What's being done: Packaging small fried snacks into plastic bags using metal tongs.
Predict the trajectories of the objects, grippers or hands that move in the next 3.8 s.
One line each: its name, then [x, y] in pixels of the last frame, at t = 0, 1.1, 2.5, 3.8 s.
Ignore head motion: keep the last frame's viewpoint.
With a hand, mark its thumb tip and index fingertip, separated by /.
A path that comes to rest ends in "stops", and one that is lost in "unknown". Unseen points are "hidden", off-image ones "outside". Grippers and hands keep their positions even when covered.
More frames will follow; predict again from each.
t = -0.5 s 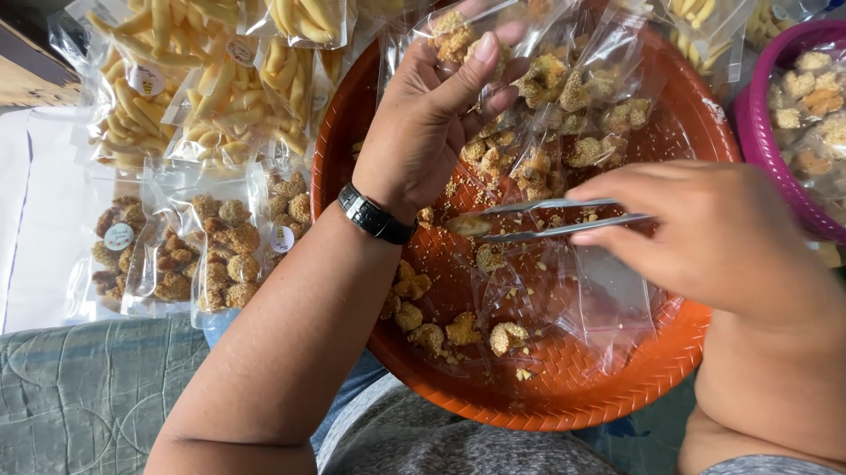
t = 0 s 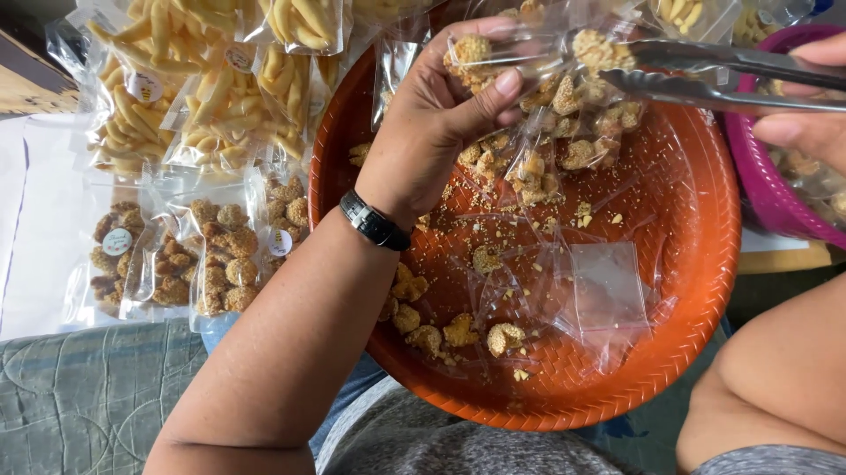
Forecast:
metal tongs: [720, 74] [707, 17] [608, 131] hidden
clear plastic bag of fried snacks: [513, 55] [512, 62] [570, 99] [653, 131]
sesame-coated fried snack: [601, 53] [504, 57] hidden hidden
left hand: [518, 93]/[508, 37] [466, 38]/[521, 40] [556, 113]/[557, 77] [656, 105]/[669, 108]
right hand: [755, 121]/[775, 67] [717, 64]/[747, 10] [640, 156]/[609, 96] unknown

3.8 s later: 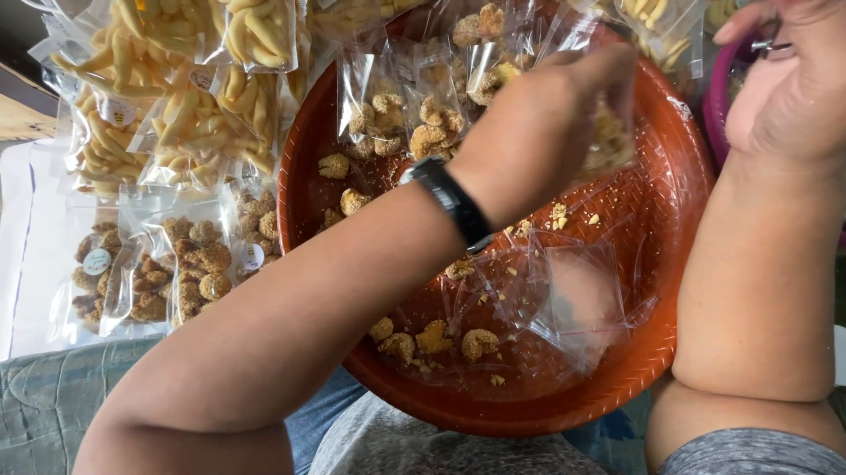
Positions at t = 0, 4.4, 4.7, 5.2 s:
empty clear plastic bag: [583, 289] [583, 289] [624, 278] [615, 249]
left hand: [607, 105]/[619, 108] [634, 296]/[641, 285] [620, 240]/[661, 230] [624, 244]/[633, 238]

